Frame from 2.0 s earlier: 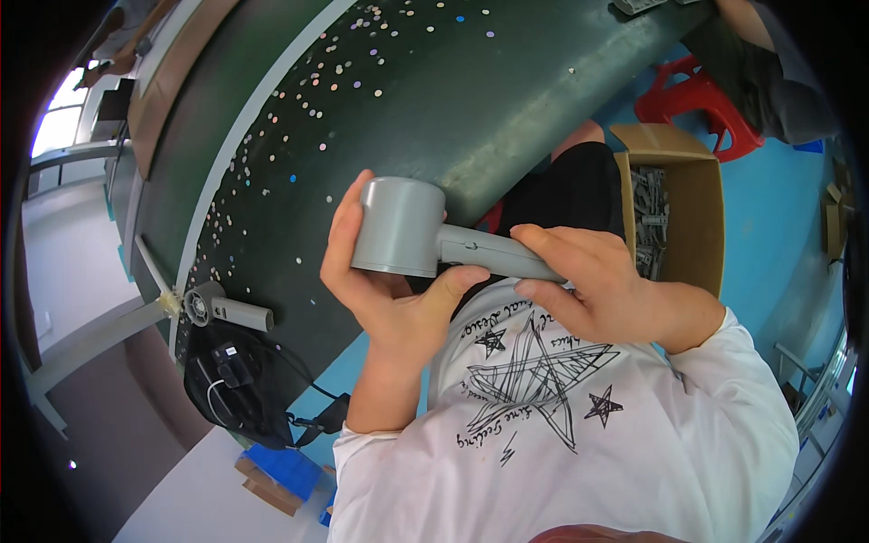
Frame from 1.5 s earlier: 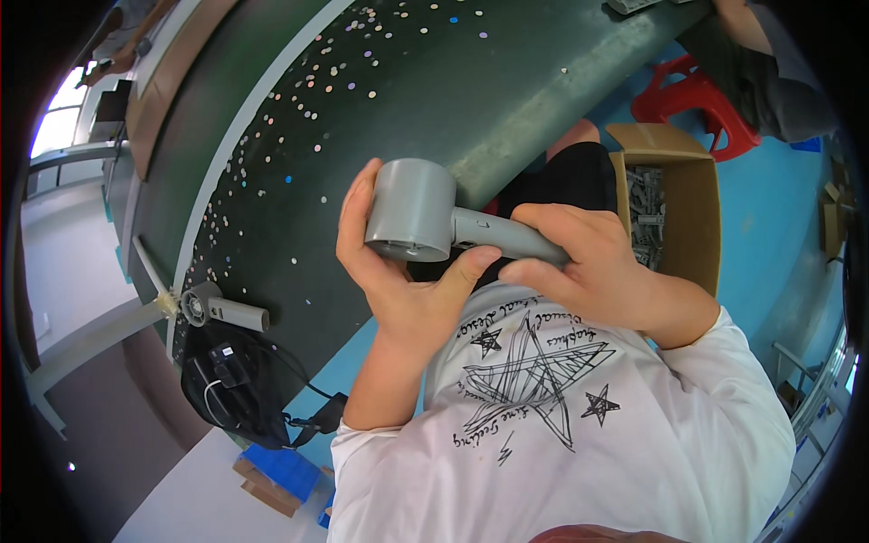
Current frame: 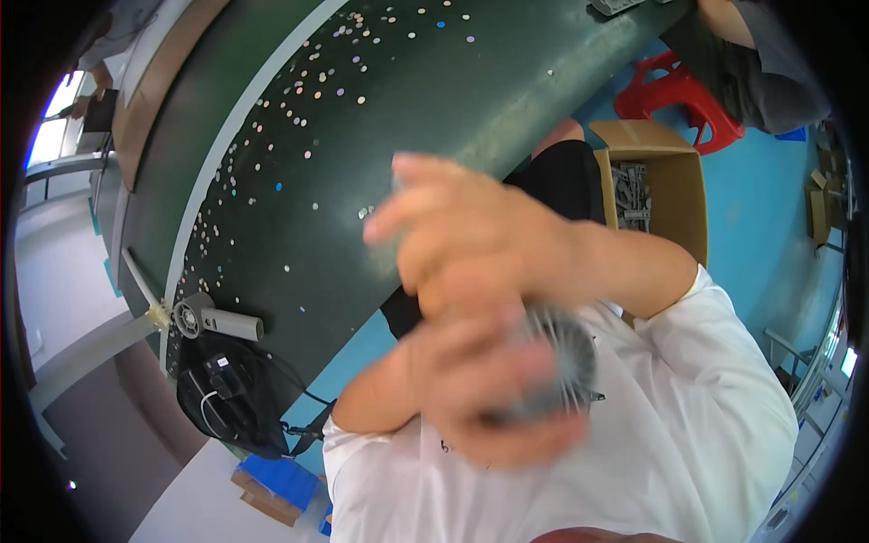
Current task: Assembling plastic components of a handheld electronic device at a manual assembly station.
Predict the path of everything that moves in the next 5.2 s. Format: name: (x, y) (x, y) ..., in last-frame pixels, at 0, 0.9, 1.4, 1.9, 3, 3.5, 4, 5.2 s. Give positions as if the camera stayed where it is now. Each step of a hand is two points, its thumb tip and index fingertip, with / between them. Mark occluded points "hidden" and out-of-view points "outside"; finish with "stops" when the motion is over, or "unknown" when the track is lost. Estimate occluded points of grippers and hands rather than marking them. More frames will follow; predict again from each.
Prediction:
gray handheld fan with exposed motor: (530, 346) (385, 210) (188, 22) (145, 11) hidden hidden hidden hidden
gray handheld fan: hidden hidden outside outside (179, 25) (179, 25) (179, 25) hidden
gray plastic handle cover: hidden hidden outside outside outside outside outside (392, 25)
left hand: (526, 321)/(505, 290) (449, 223)/(337, 161) (424, 90)/(422, 99) (424, 91)/(425, 106) (391, 115)/(398, 130) (380, 156)/(375, 148) (384, 109)/(388, 114) (330, 231)/(359, 188)
right hand: (433, 242)/(416, 240) (479, 223)/(454, 175) (224, 22)/(231, 17) outside outside unknown

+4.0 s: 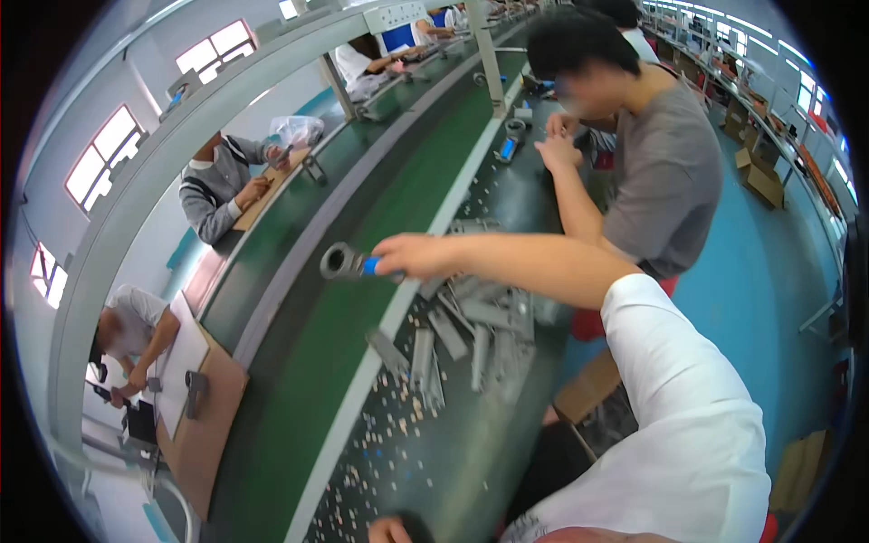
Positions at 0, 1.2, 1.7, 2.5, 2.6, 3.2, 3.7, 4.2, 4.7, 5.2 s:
gray handheld fan with black hub and blue battery: (358, 263) outside outside outside outside outside outside outside outside outside
gray plastic handle cover: (388, 353) (375, 484) (447, 513) stops
left hand: (393, 524)/(396, 521) outside outside outside outside outside outside outside outside outside
right hand: (377, 272)/(373, 269) (394, 471)/(386, 463) outside outside outside outside outside outside outside outside

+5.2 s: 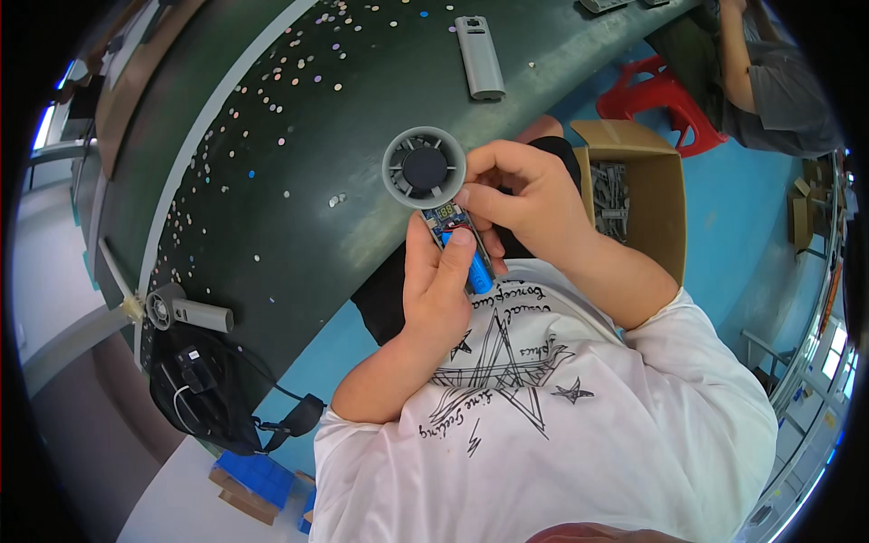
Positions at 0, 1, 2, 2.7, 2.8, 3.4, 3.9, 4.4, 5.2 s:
gray handheld fan with black hub and blue battery: (440, 206) (443, 209) (412, 207) (404, 210) (401, 211) (395, 212) (398, 208) (400, 202) (404, 214)
gray plastic handle cover: (478, 57) (478, 57) (460, 57) (486, 170) (483, 172) (459, 218) (453, 225) (448, 227) (455, 241)
left hand: (461, 229)/(470, 203) (466, 232)/(472, 204) (432, 230)/(440, 193) (402, 231)/(426, 190) (387, 231)/(421, 188) (384, 233)/(414, 181) (386, 233)/(410, 184) (394, 231)/(417, 181) (421, 235)/(421, 180)
right hand: (464, 198)/(458, 191) (466, 195)/(464, 185) (471, 94)/(472, 55) (536, 204)/(511, 161) (538, 212)/(512, 168) (524, 248)/(490, 211) (508, 264)/(477, 227) (503, 262)/(475, 224) (489, 279)/(468, 222)

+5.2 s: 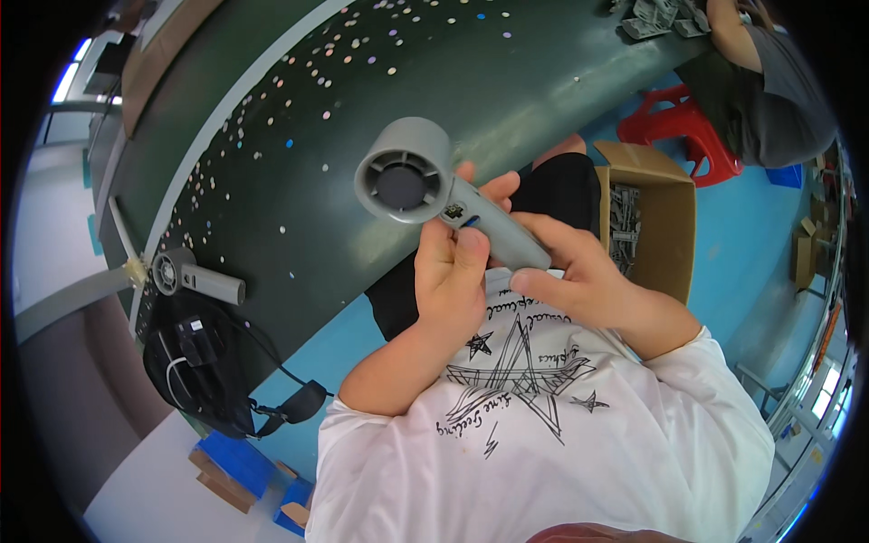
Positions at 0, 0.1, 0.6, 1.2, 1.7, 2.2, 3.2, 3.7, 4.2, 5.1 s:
gray handheld fan with black hub and blue battery: (448, 201) (450, 196) (455, 227) (443, 218) (439, 198) outside outside outside outside hidden
gray plastic handle cover: (496, 232) (501, 228) (514, 245) (509, 240) (497, 218) outside hidden hidden hidden hidden
gray handheld fan with exposed motor: (193, 277) (193, 277) (193, 277) (193, 277) (193, 277) (193, 277) (195, 279) (503, 94) (524, 163) (487, 222)
left hand: (467, 222)/(466, 172) (474, 223)/(428, 159) (513, 262)/(371, 170) (494, 244)/(360, 171) (478, 216)/(365, 136) (437, 151)/(428, 153) (223, 292)/(186, 282) (471, 154)/(481, 108) (507, 235)/(421, 160) (436, 187)/(449, 112)
right hand: (521, 275)/(506, 218) (519, 282)/(501, 228) (535, 278)/(527, 232) (529, 273)/(516, 219) (513, 251)/(492, 173) outside (238, 33)/(237, 27) (525, 136)/(489, 110) (532, 215)/(508, 155) (542, 242)/(467, 273)

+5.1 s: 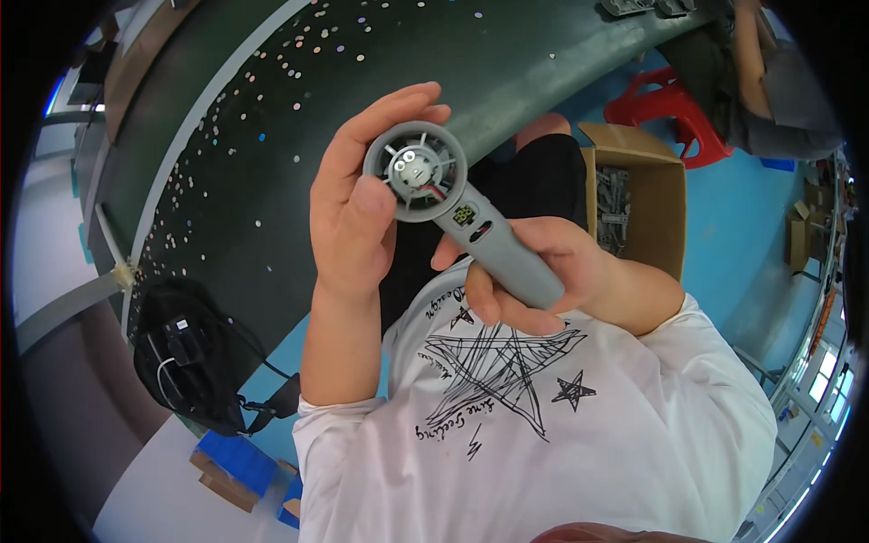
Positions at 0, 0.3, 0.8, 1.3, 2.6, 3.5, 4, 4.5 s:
gray handheld fan with exposed motor: (454, 206) (451, 188) (444, 171) (488, 104) (495, 41) outside (582, 66) (584, 68)
left hand: (393, 172)/(411, 96) (449, 128)/(425, 86) (458, 110)/(432, 76) (533, 141)/(508, 103) (527, 55)/(516, 53) outside/(632, 22) (597, 84)/(592, 86) (598, 89)/(601, 89)
right hand: (516, 226)/(439, 260) (504, 197)/(446, 247) (504, 179)/(478, 266) (509, 163)/(497, 146) (713, 16)/(724, 6) (663, 62)/(648, 39) (734, 35)/(742, 31) outside

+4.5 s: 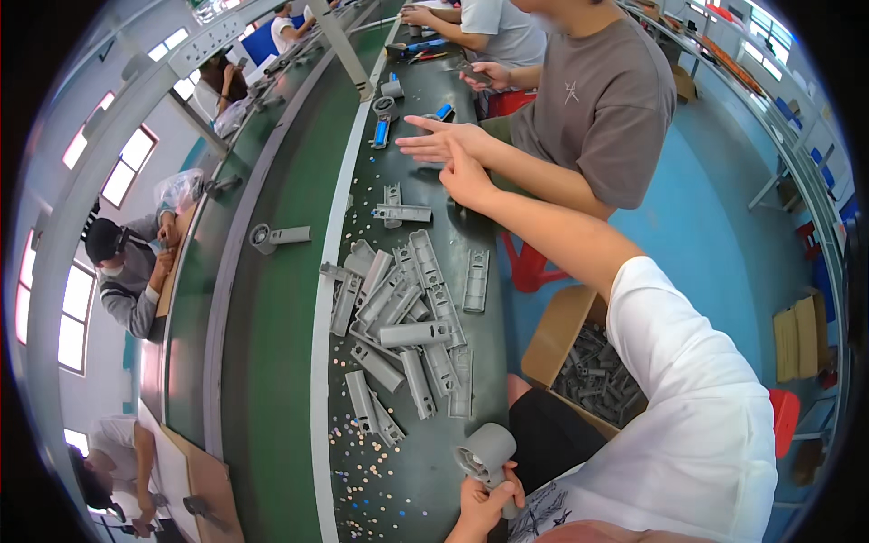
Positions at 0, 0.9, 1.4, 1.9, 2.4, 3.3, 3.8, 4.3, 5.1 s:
gray handheld fan with exposed motor: (490, 472) (494, 480) (498, 471) (484, 459) (489, 465) (469, 526) (488, 503) (418, 528) outside
left hand: (509, 483)/(510, 464) (510, 490)/(507, 469) (515, 482)/(514, 463) (508, 468)/(503, 450) (508, 473)/(501, 457) (493, 540)/(487, 532) (493, 515)/(476, 516) (449, 513)/(420, 507) outside
right hand: (447, 169)/(449, 137) (437, 184)/(435, 181) (436, 190)/(432, 179) (447, 211)/(440, 187) (441, 213)/(437, 203) (447, 225)/(441, 210) (450, 246)/(446, 242) (460, 254)/(451, 251) (475, 501)/(470, 504)

